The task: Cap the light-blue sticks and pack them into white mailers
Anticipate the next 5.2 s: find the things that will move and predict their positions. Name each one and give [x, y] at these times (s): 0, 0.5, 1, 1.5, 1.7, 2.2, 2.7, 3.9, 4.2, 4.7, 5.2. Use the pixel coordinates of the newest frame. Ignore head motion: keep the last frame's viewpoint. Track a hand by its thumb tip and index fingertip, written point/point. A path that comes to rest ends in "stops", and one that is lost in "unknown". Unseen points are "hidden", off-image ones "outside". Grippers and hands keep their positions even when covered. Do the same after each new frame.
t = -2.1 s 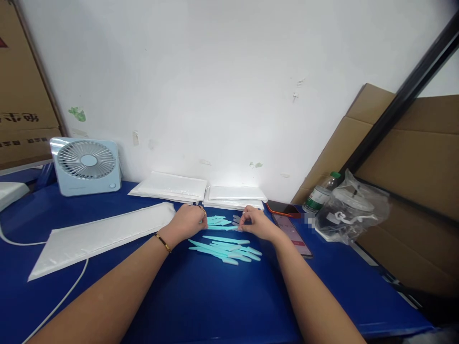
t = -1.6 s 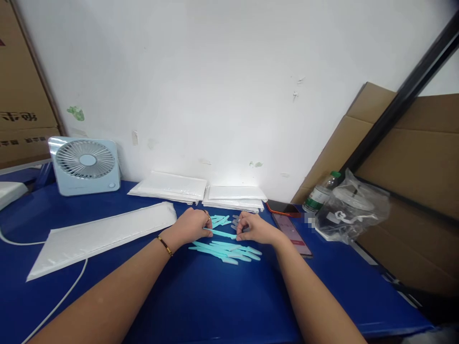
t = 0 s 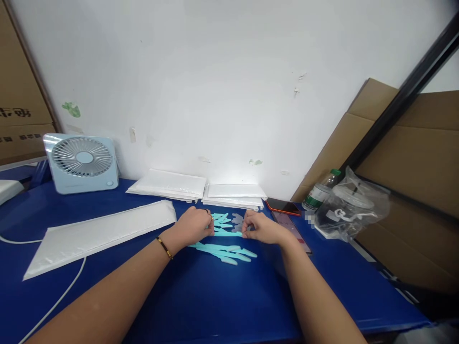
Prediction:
light-blue stick: hidden hidden hidden hidden hidden [210, 247] [215, 236] [211, 217] [210, 214] [206, 215] [212, 220]
left hand: [211, 230]/[209, 234] [217, 243]/[210, 239] [215, 231]/[210, 228] [211, 231]/[206, 228] [217, 252]/[211, 248] [211, 236]/[207, 227] [209, 235]/[206, 238] [215, 223]/[211, 228] [214, 214]/[209, 220] [210, 218]/[206, 221] [214, 223]/[210, 228]
right hand: [245, 236]/[245, 236] [235, 253]/[237, 246] [247, 241]/[248, 235] [245, 231]/[246, 228] [246, 248]/[246, 241] [245, 229]/[247, 227] [242, 240]/[243, 236] [292, 208]/[276, 192] [262, 208]/[256, 200] [242, 237]/[234, 232] [247, 214]/[246, 210]

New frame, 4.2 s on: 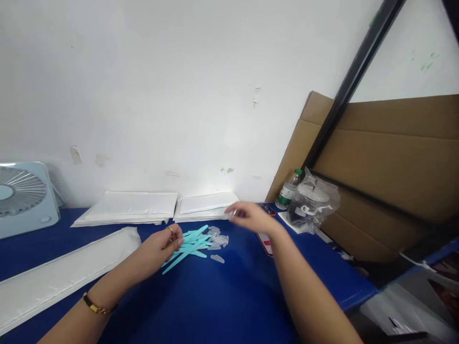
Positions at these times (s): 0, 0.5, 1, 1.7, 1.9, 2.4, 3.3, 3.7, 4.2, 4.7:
light-blue stick: [179, 239] [175, 242] [182, 246] [181, 247] [182, 248] [188, 254] [180, 302] stops
light-blue stick: hidden hidden hidden hidden hidden hidden hidden [184, 252] [183, 253] [189, 262]
left hand: [183, 239]/[179, 246] [179, 244]/[176, 248] [184, 250]/[181, 255] [182, 251]/[183, 253] [182, 251]/[184, 251] [186, 256]/[186, 258] [179, 261]/[176, 268] [177, 256]/[176, 259] [179, 254]/[176, 256] [182, 266]/[179, 268]
right hand: [236, 221]/[229, 214] [219, 255]/[211, 252] [219, 233]/[219, 227] [216, 237]/[214, 230] [216, 235]/[214, 232] [207, 248]/[205, 248] [228, 248]/[223, 242] [224, 243]/[222, 242] [224, 234]/[221, 229] [214, 250]/[212, 248]

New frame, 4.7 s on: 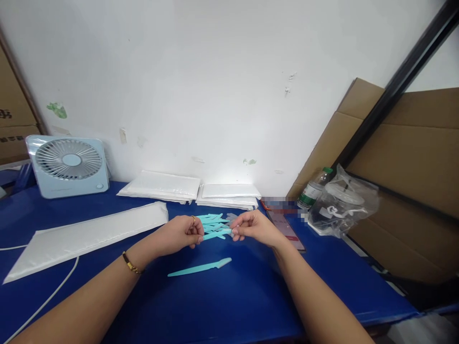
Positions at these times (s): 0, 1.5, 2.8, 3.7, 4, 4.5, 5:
light-blue stick: [211, 235] [207, 256] stops
light-blue stick: hidden [210, 230] [204, 247] [204, 247] [204, 247] hidden hidden
left hand: [205, 237]/[201, 239] [207, 230]/[196, 238] [199, 228]/[195, 230] [201, 227]/[202, 223] [199, 226]/[198, 225] [197, 215]/[195, 219] [196, 208]/[194, 212]
right hand: [235, 229]/[232, 228] [234, 230]/[233, 223] [234, 227]/[231, 228] [252, 233]/[241, 231] [246, 239]/[240, 237] [245, 216]/[243, 213] [246, 205]/[246, 211]

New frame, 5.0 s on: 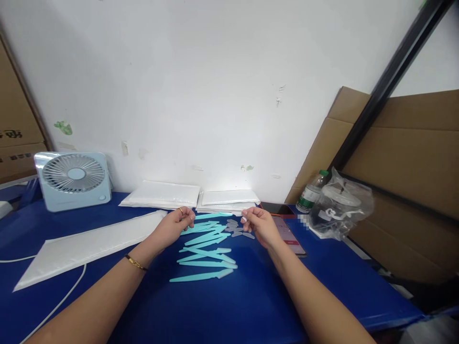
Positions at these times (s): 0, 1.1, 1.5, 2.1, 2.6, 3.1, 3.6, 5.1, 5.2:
left hand: [196, 216]/[194, 220] [204, 242]/[200, 247] [203, 240]/[198, 249] [204, 241]/[198, 250] [207, 247]/[204, 254] [204, 240]/[201, 243] [201, 242]/[199, 246] [204, 237]/[205, 240] [205, 237]/[206, 240]
right hand: [244, 211]/[245, 217] [252, 239]/[246, 235] [249, 241]/[246, 241] [241, 241]/[239, 242] [235, 244]/[233, 247] [242, 236]/[240, 239] [241, 237]/[240, 239] [234, 235]/[232, 235] [230, 236]/[229, 237]

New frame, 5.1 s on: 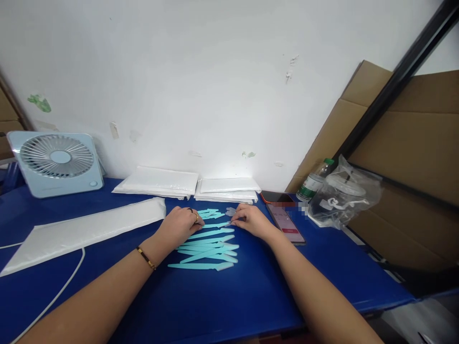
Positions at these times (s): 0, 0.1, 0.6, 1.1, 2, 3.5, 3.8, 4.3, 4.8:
left hand: [203, 225]/[204, 228] [203, 225]/[204, 228] [207, 227]/[209, 219] [214, 235]/[217, 226] [199, 222]/[196, 225] [206, 225]/[208, 221] [208, 227]/[209, 221] [213, 233]/[216, 226] [211, 234]/[215, 225]
right hand: [233, 223]/[231, 223] [229, 224]/[228, 225] [248, 220]/[246, 218] [235, 220]/[231, 220] [236, 218]/[233, 220] [234, 215]/[230, 214] [234, 215]/[234, 215] [230, 219]/[228, 216] [233, 217]/[229, 216]

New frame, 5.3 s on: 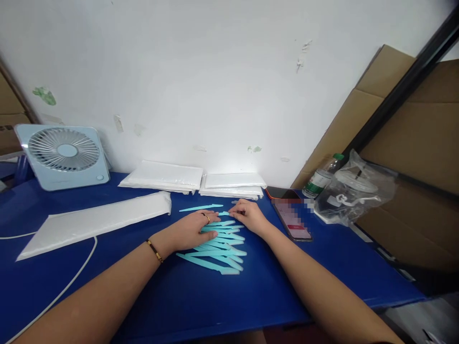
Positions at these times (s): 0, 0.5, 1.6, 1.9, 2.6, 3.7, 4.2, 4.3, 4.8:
bunch of light-blue sticks: [217, 247] [217, 247] [217, 247] [217, 247] [216, 252] [233, 226] [229, 232] [230, 227] [228, 232]
left hand: [217, 234]/[222, 220] [215, 225]/[215, 206] [221, 236]/[222, 211] [222, 237]/[224, 212] [211, 267]/[216, 251] [237, 241]/[240, 232] [243, 246]/[237, 249] [248, 243]/[235, 246] [233, 244]/[233, 242]
right hand: [231, 214]/[228, 213] [241, 205]/[238, 204] [235, 211]/[233, 209] [230, 212]/[229, 210] [228, 275]/[219, 246] [250, 208]/[241, 205] [231, 223]/[233, 222] [255, 213]/[249, 203] [229, 244]/[229, 231]

